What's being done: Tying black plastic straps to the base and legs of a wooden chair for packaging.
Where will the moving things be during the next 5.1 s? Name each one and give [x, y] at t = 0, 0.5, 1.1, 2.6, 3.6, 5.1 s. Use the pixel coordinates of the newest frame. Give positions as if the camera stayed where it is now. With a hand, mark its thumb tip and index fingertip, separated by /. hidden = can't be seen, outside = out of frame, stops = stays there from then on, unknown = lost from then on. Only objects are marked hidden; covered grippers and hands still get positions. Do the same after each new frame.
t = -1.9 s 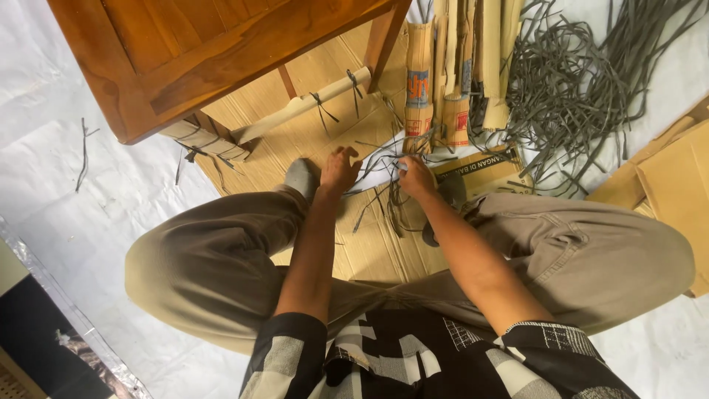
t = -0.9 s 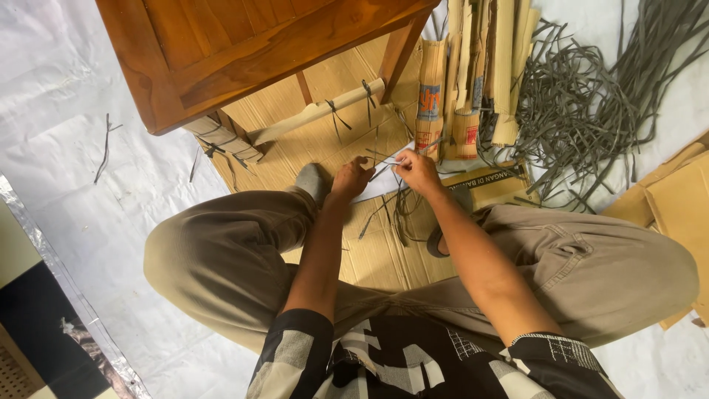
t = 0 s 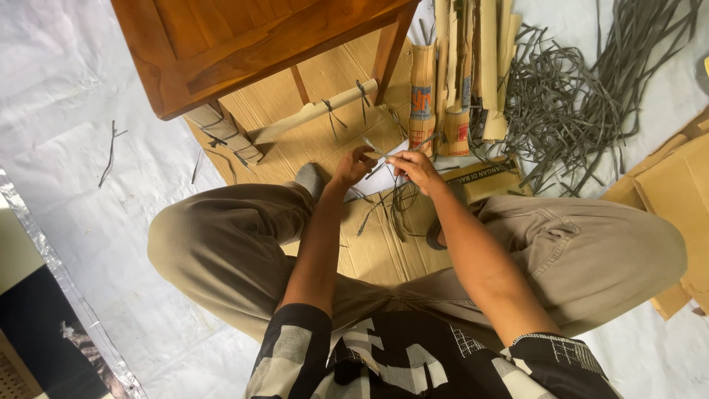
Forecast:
black plastic strap: [382, 158] [356, 163] [343, 166] [307, 144] [309, 123] [305, 134]
left hand: [375, 160]/[373, 150] [356, 160]/[357, 159] [343, 163]/[343, 170] [297, 120]/[295, 118] [290, 111]/[286, 110] [299, 124]/[298, 124]
right hand: [392, 160]/[388, 163] [361, 165]/[355, 154] [346, 170]/[343, 168] [304, 132]/[301, 126] [299, 100]/[301, 104] [302, 137]/[302, 129]

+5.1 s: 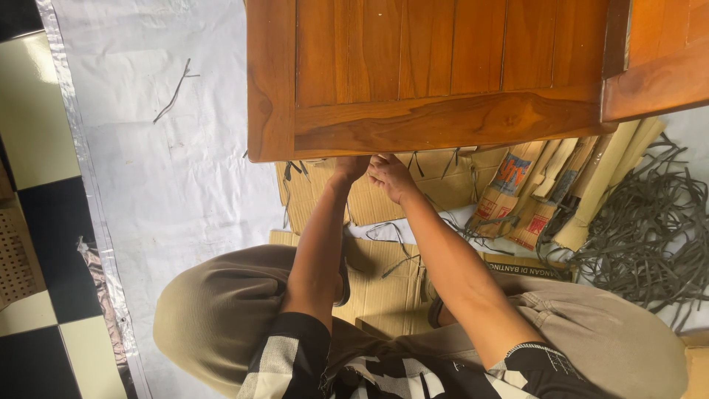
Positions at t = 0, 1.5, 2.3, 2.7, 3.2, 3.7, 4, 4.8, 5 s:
left hand: [371, 145]/[369, 142] [382, 148]/[377, 138] [377, 144]/[371, 135] [375, 144]/[371, 138] [377, 151]/[375, 139] [362, 135]/[362, 127] [360, 132]/[359, 124] [375, 141]/[372, 135] [377, 144]/[372, 137]
right hand: [372, 164]/[374, 153] [383, 165]/[379, 157] [385, 147]/[388, 151] [378, 152]/[380, 157] [385, 145]/[380, 149] [381, 149]/[382, 155] [381, 152]/[380, 158] [378, 151]/[377, 146] [381, 146]/[378, 151]

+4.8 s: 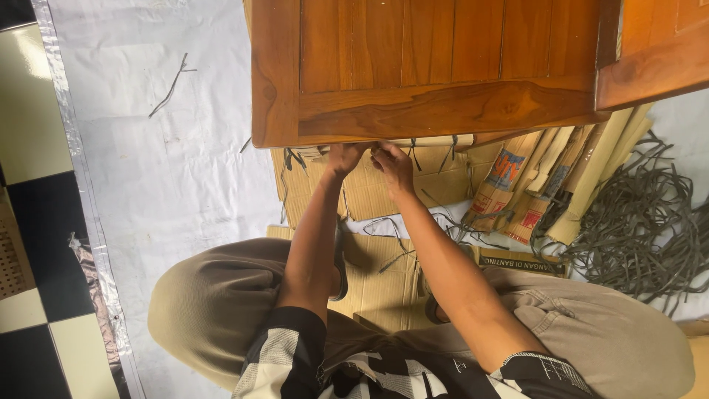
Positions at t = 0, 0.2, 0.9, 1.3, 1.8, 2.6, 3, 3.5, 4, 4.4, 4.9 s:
black plastic strap: [373, 146] [375, 148] [374, 149] [373, 149] [374, 148] [373, 151] [374, 156] [375, 163] [387, 150] stops
left hand: [371, 140]/[368, 134] [374, 143]/[369, 136] [371, 143]/[366, 135] [372, 143]/[367, 136] [371, 143]/[367, 136] [368, 139]/[362, 135] [362, 136]/[360, 132] [361, 137]/[359, 132] [381, 151]/[360, 127] [385, 177]/[377, 161] [383, 211]/[380, 205]
right hand: [375, 150]/[373, 145] [377, 146]/[375, 150] [381, 146]/[382, 146] [377, 148]/[379, 146] [377, 150]/[378, 150] [375, 152]/[376, 155] [373, 163]/[376, 168] [376, 174]/[379, 178] [427, 197]/[429, 196] [437, 211]/[438, 206] [428, 206]/[424, 197]

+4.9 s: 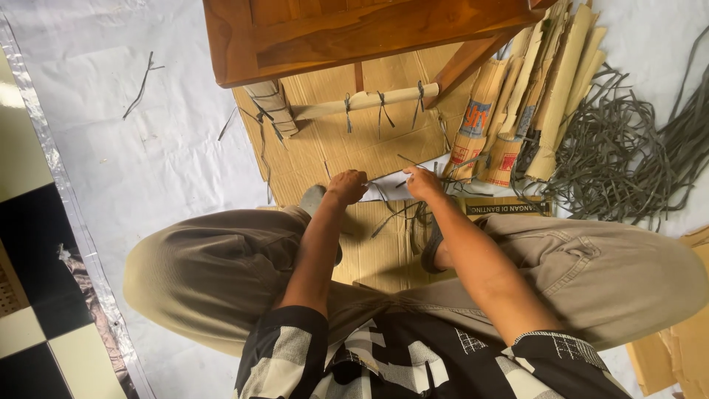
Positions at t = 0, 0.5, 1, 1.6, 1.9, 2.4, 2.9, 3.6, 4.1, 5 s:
black plastic strap: hidden [412, 188] [431, 169] [424, 176] [410, 173] [381, 163] [358, 154] [336, 153] [332, 165] [326, 170]
left hand: [366, 188]/[363, 183] [364, 190]/[364, 185] [364, 190]/[364, 185] [365, 192]/[365, 186] [369, 188]/[368, 183] [380, 160]/[379, 163] [337, 128]/[340, 135] [319, 128]/[316, 128] [306, 128]/[306, 116] [322, 131]/[323, 131]
right hand: [410, 178]/[406, 170] [398, 191]/[399, 177] [426, 175]/[430, 169] [425, 187]/[423, 180] [411, 174]/[410, 173] [384, 166]/[386, 159] [373, 172]/[373, 173] [347, 167]/[346, 169] [348, 177]/[352, 181] [314, 130]/[312, 123]

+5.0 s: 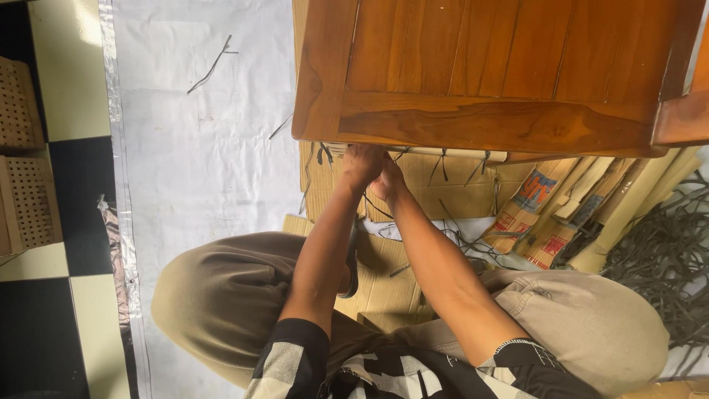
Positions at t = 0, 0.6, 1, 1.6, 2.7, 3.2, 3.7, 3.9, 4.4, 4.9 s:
black plastic strap: [371, 196] [373, 178] [372, 159] [384, 142] [379, 161] [384, 153] [376, 151] [372, 149] [376, 147] [379, 147]
left hand: [379, 155]/[378, 155] [375, 139]/[370, 141] [370, 147]/[372, 141] [373, 153]/[377, 149] [381, 153]/[379, 149] [385, 151]/[382, 145] [374, 155]/[373, 152] stops
right hand: [371, 153]/[371, 145] [373, 174]/[371, 176] [375, 157]/[376, 156] [389, 122]/[388, 126] [382, 160]/[387, 146] [377, 155]/[378, 150] [373, 164]/[374, 168] [371, 168]/[371, 169] [376, 142]/[375, 149] [380, 146]/[378, 143]

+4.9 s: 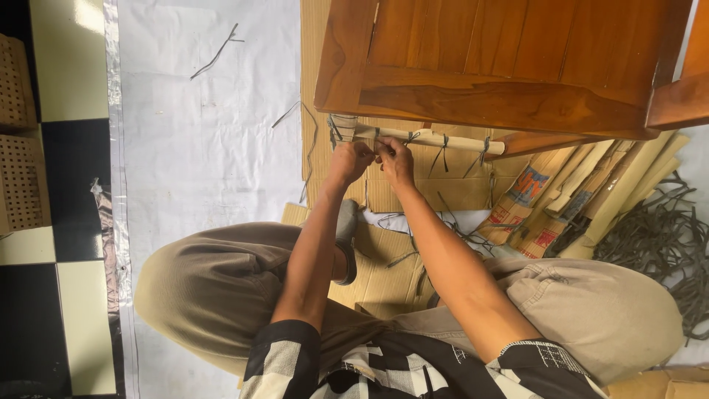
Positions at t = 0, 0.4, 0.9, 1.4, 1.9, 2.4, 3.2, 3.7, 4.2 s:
left hand: [371, 156]/[370, 153] [375, 139]/[375, 136] [367, 140]/[372, 135] [371, 140]/[374, 134] [368, 138]/[370, 135] [369, 138]/[367, 134] [369, 128]/[367, 130] [367, 124]/[363, 131] [362, 138]/[365, 126]
right hand: [377, 144]/[375, 141] [377, 145]/[378, 145] [376, 143]/[376, 145] [380, 144]/[381, 141] [377, 145]/[373, 143] [379, 143]/[377, 143] [377, 157]/[378, 160] [375, 159]/[374, 160] [382, 154]/[375, 146]

